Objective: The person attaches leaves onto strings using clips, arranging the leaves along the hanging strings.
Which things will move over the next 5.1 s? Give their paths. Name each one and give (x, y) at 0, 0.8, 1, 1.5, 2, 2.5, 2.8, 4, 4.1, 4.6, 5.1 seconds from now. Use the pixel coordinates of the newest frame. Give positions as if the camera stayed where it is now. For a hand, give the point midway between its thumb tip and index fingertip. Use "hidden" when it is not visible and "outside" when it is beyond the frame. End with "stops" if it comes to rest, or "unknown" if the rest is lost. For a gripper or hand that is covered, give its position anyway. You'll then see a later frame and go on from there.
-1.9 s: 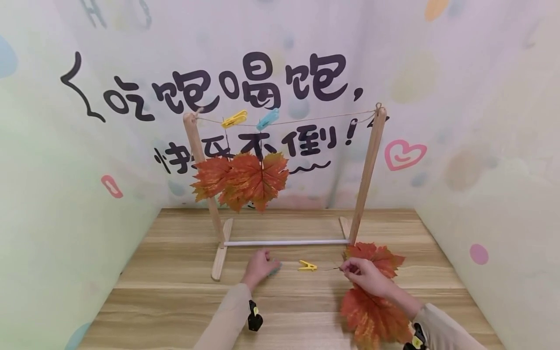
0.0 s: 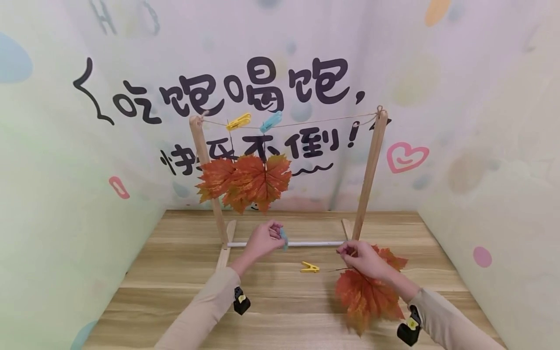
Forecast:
blue clothespin: (284, 237) (284, 208) (284, 197) (286, 171) (284, 137) (286, 119) (290, 111) (295, 115) (296, 114) (297, 118) (300, 118)
orange-red maple leaf: (366, 296) (355, 266) (351, 261) (332, 231) (325, 215) (316, 203) (313, 195) (306, 181) stops
left hand: (283, 235) (281, 205) (282, 194) (281, 169) (278, 137) (281, 114) (286, 107) (287, 111) (287, 111) (289, 112) (293, 113)
right hand: (338, 255) (326, 222) (322, 213) (317, 190) (311, 173) (306, 159) (306, 151) (307, 135) stops

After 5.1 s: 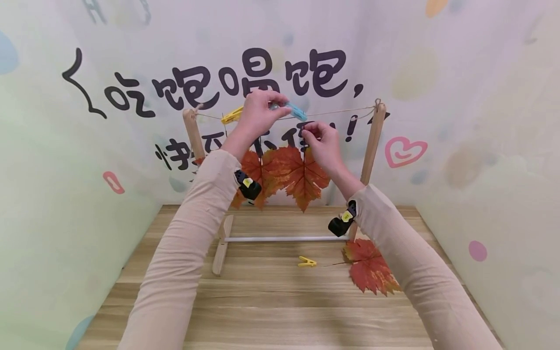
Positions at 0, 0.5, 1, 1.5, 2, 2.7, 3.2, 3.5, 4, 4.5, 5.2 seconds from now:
left hand: (289, 107) (288, 106) (288, 105) (289, 103) (296, 116) (292, 166) (287, 195) (283, 211) (285, 232) (286, 245) (285, 255)
right hand: (302, 130) (301, 130) (302, 132) (307, 130) (318, 146) (334, 182) (337, 220) (337, 240) (333, 255) (332, 263) (334, 268)

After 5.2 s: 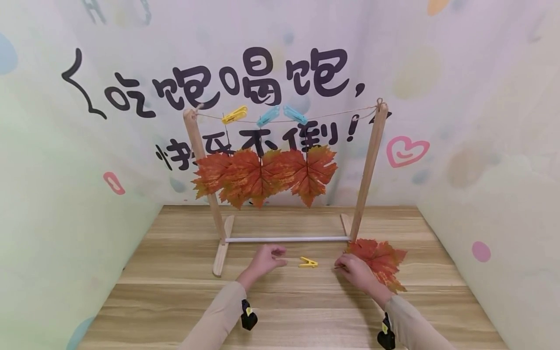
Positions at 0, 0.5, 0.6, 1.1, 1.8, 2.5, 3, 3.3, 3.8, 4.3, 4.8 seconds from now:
yellow clothespin: (308, 262) (308, 262) (308, 262) (308, 262) (308, 263) (305, 266) (301, 264) (296, 259) (288, 240) (287, 215) (288, 185)
orange-red maple leaf: (379, 263) (383, 276) (383, 279) (376, 287) (370, 290) (366, 293) (368, 290) (370, 279) (371, 263) (367, 252) (362, 236)
left hand: (286, 256) (289, 260) (291, 259) (298, 259) (302, 264) (300, 267) (296, 265) (290, 261) (282, 241) (280, 215) (280, 184)
right hand: (336, 269) (336, 268) (336, 267) (335, 259) (334, 259) (333, 258) (335, 250) (340, 238) (342, 218) (343, 206) (346, 187)

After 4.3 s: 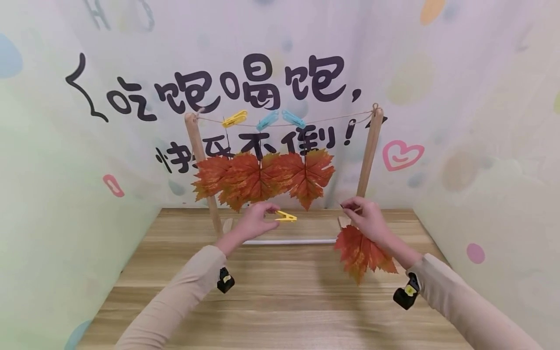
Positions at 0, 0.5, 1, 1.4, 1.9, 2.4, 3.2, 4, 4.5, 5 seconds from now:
yellow clothespin: (286, 217) (287, 187) (285, 146) (294, 123) (305, 110) (306, 106) (322, 106) (331, 109) stops
orange-red maple leaf: (363, 251) (359, 235) (355, 215) (354, 201) (353, 190) (344, 183) (342, 179) stops
left hand: (279, 217) (279, 186) (277, 144) (284, 121) (296, 109) (300, 104) (314, 106) (323, 107) (326, 107) (328, 107)
right hand: (341, 208) (343, 189) (346, 167) (346, 152) (351, 137) (345, 129) stops

